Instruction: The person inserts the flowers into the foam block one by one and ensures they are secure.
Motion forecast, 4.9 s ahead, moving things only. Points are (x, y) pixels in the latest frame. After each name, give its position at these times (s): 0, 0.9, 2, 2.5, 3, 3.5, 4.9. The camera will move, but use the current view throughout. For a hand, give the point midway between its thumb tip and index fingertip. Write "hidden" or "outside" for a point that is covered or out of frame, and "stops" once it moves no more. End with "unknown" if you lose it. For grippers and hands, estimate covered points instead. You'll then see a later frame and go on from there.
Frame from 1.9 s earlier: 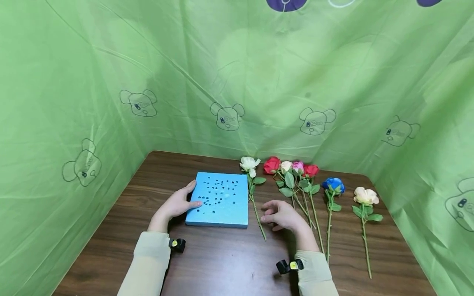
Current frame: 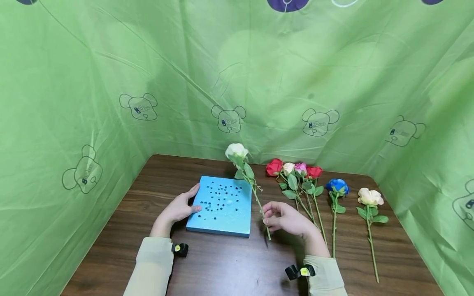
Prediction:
white rose: (244, 169) (228, 139) (218, 134) (218, 140) (212, 142) (211, 140) (217, 133)
right hand: (262, 219) (227, 189) (214, 172) (213, 173) (212, 176) stops

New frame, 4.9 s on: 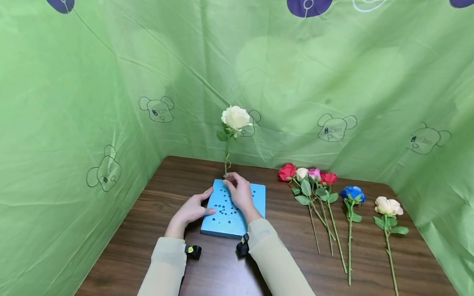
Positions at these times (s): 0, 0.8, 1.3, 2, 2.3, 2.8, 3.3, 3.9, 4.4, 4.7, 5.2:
right hand: (223, 179) (223, 177) (227, 176) (270, 202) (302, 210) (322, 217) (328, 222) (327, 225) stops

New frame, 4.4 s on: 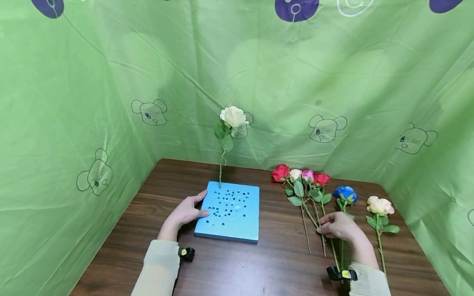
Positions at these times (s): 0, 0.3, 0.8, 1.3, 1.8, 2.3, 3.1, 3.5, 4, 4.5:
pink rose: (311, 189) (311, 190) (314, 185) (318, 168) (318, 154) (307, 143) (266, 147) (260, 149) (247, 154) (234, 152)
right hand: (320, 229) (321, 229) (321, 227) (320, 216) (315, 207) (293, 199) (240, 185) (234, 182) (231, 183) (228, 184)

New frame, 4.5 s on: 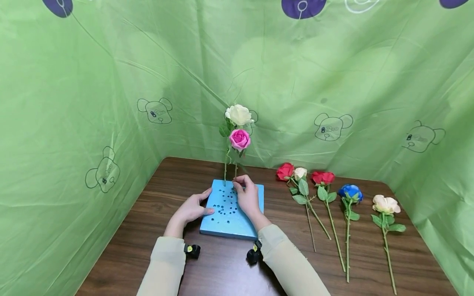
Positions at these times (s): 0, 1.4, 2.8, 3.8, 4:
pink rose: (238, 150) (250, 145) stops
right hand: (232, 182) (232, 182) (238, 179) (260, 181) (267, 183)

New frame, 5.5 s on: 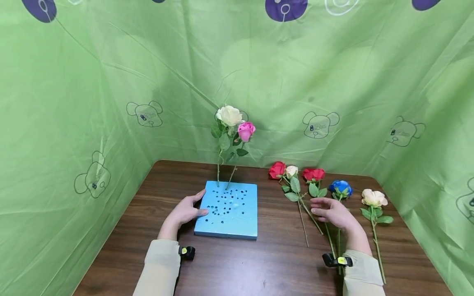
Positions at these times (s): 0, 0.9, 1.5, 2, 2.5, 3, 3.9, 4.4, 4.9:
red rose: (287, 183) (287, 183) (287, 183) (287, 182) (287, 182) (287, 181) (290, 172) (293, 168) (295, 166)
right hand: (313, 207) (309, 210) (307, 214) (308, 217) (308, 216) (309, 215) (310, 209) stops

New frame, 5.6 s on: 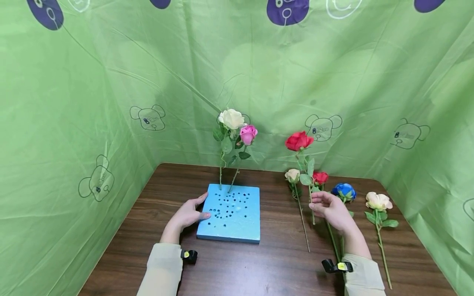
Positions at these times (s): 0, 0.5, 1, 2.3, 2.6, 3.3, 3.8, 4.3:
red rose: (304, 160) (308, 156) (310, 159) (273, 156) (271, 157) (259, 161) (255, 160) (257, 156)
right hand: (310, 202) (298, 199) (284, 196) (248, 183) (246, 182) (241, 185) stops

